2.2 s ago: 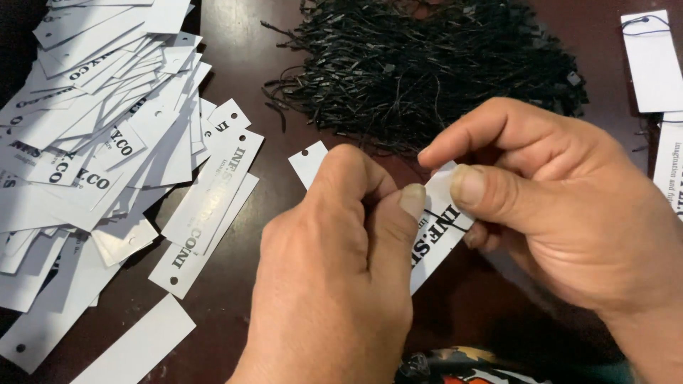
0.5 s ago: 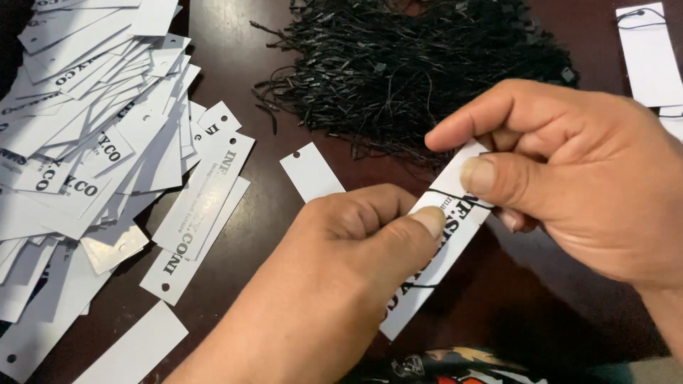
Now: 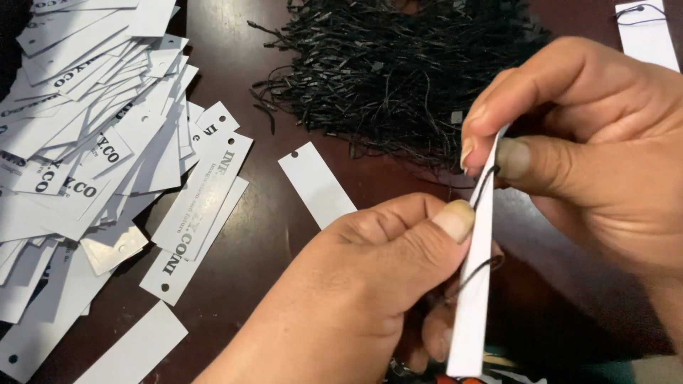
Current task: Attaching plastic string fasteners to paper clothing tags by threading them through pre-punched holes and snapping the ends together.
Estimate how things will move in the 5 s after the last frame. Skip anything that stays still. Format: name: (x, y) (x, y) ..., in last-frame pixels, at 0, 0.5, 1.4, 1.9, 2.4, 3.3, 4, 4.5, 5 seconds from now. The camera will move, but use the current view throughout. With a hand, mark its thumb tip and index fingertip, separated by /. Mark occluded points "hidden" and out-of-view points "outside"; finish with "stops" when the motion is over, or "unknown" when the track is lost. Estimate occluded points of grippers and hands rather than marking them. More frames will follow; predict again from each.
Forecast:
white paper tag with black string: (476, 254) (416, 134) (545, 73) (592, 57) (636, 42) stops
black string fastener: hidden hidden hidden hidden hidden hidden (511, 173) (552, 153) (609, 131)
left hand: (468, 209)/(486, 265) (386, 141)/(387, 189) (425, 95)/(436, 125) (406, 155)/(424, 158) (223, 186)/(213, 169) (149, 181)/(100, 145) (147, 180)/(104, 149) (145, 181)/(100, 148) (220, 178)/(184, 177)
right hand: (490, 160)/(491, 122) (482, 176)/(447, 164) (564, 123)/(554, 115) unknown

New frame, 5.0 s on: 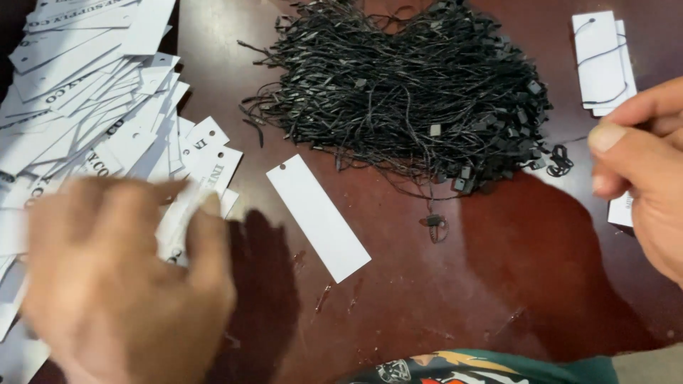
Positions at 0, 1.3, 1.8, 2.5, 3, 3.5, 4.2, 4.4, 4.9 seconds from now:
white printed paper tag: (208, 179) (208, 179) (208, 179) (208, 179) (208, 179) (145, 148) (371, 219) (368, 213) (380, 199)
black string fastener: (576, 140) (556, 125) (378, 164) (368, 222) (365, 210) (366, 226) (388, 163) (410, 166) (403, 169)
left hand: (211, 192)/(175, 191) (468, 106)/(466, 132) (363, 165)/(365, 158) (352, 204)/(343, 206) (237, 180)/(192, 203) (191, 158)/(188, 200) (360, 193)/(357, 192) (367, 190)/(372, 177) (382, 206)/(403, 167)
right hand: (610, 130)/(611, 117) (642, 134)/(630, 118) (560, 152)/(551, 123) (358, 231)/(361, 242) (378, 207)/(372, 216) (371, 206)/(376, 232) (406, 153)/(417, 169) (416, 149)/(426, 164) (419, 166)/(428, 181)

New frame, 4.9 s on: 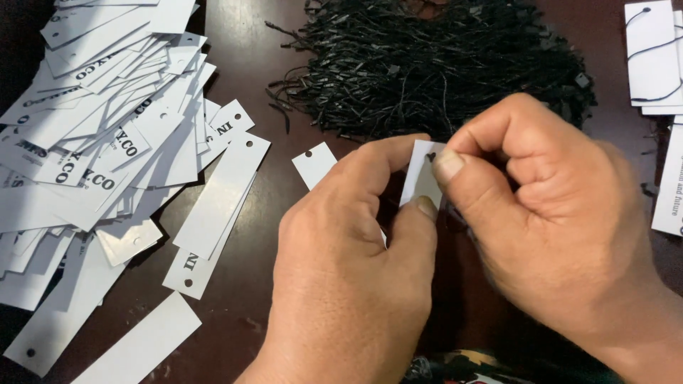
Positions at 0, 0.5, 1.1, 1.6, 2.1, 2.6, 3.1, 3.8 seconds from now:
white printed paper tag: (420, 190) (436, 193) (445, 265) (458, 247) (461, 259) (566, 186) (641, 167) (498, 132)
black string fastener: (434, 160) (449, 168) (463, 180) (462, 180) (351, 99) (422, 110) (531, 112) (506, 134)
left hand: (416, 198)/(439, 158) (425, 212)/(449, 170) (457, 174)/(448, 202) (449, 144)/(443, 196) (222, 20)/(249, 49) (266, 105)/(270, 116) (382, 190)/(367, 216) (416, 148)/(401, 191)
right hand: (452, 158)/(461, 174) (467, 166)/(466, 193) (452, 174)/(466, 203) (451, 197)/(438, 162) (465, 193)/(444, 177) (557, 114)/(556, 74) (623, 57)/(620, 26) (549, 108)/(575, 88)

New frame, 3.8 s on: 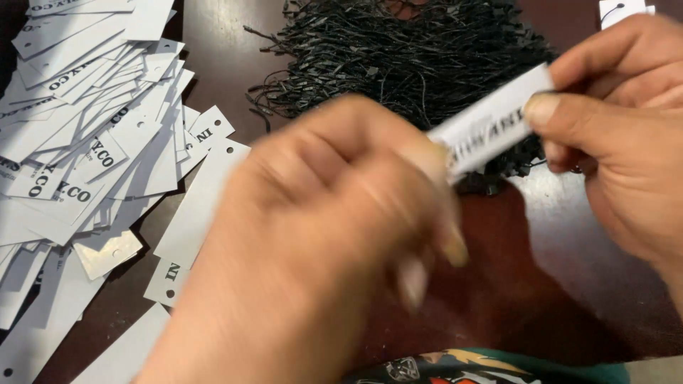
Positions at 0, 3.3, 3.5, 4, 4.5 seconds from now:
white printed paper tag: (480, 130) (617, 67) (631, 56) stops
black string fastener: (486, 133) (615, 66) (626, 54) stops
left hand: (394, 151)/(380, 194) (286, 261)/(293, 278) (291, 255)/(297, 279) (293, 250)/(302, 276) (290, 260)/(290, 276)
right hand: (530, 105)/(554, 85) (669, 22)/(661, 15) (628, 45)/(632, 27) (519, 199)/(505, 183) (501, 216)/(482, 207)

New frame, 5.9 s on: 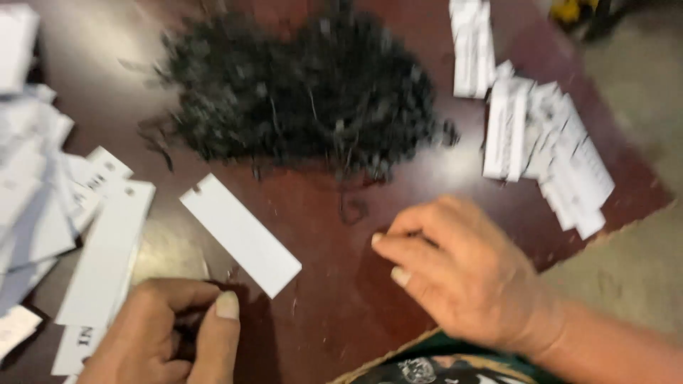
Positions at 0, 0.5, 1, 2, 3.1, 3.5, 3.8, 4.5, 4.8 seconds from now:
black string fastener: (351, 208) (351, 208) (351, 208) (351, 208) (351, 208) (351, 208) (351, 208) (376, 223) (373, 226)
left hand: (226, 289)/(226, 289) (230, 298)/(223, 296) (232, 299)/(231, 302) (237, 292)/(230, 296) (235, 293)/(232, 298) (233, 297)/(229, 299) (233, 294)/(229, 299) (233, 295)/(230, 298) (239, 294)/(232, 297)
right hand: (400, 256)/(386, 233) (415, 248)/(401, 206) (423, 244)/(404, 202) (439, 166)/(429, 151) (395, 198)/(383, 181) (392, 220)/(379, 208) (387, 226)/(374, 214) (387, 229)/(388, 218) (386, 227)/(392, 222)

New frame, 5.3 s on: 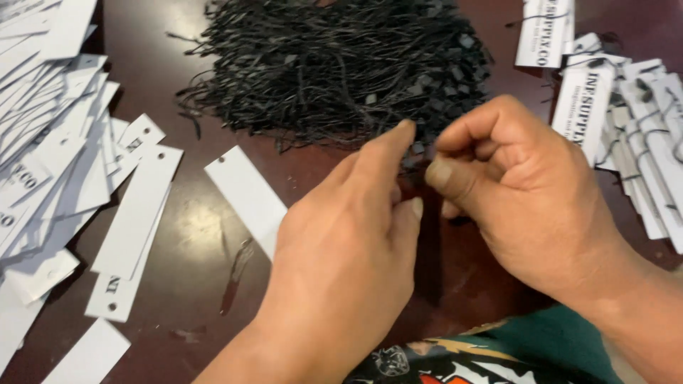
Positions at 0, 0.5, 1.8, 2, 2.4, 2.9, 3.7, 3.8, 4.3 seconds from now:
white printed paper tag: (137, 211) (137, 211) (137, 211) (137, 211) (137, 211) (137, 211) (129, 217) (99, 186) (280, 211)
black string fastener: (431, 162) (450, 145) (340, 160) (349, 216) (338, 238) (345, 204) (351, 185) (350, 186) (354, 165)
left hand: (403, 204)/(405, 130) (409, 112)/(384, 122) (274, 142)/(279, 153) (337, 234)/(342, 254) (340, 235)/(315, 292) (306, 205)/(289, 238) (136, 183)/(99, 209) (118, 172)/(91, 207) (289, 194)/(274, 175)
right hand: (434, 166)/(445, 160) (473, 166)/(475, 151) (500, 146)/(494, 122) (402, 238)/(376, 179) (334, 255)/(314, 231) (332, 210)/(344, 221) (363, 182)/(369, 188) (362, 179)/(366, 185) (363, 151)/(372, 171)

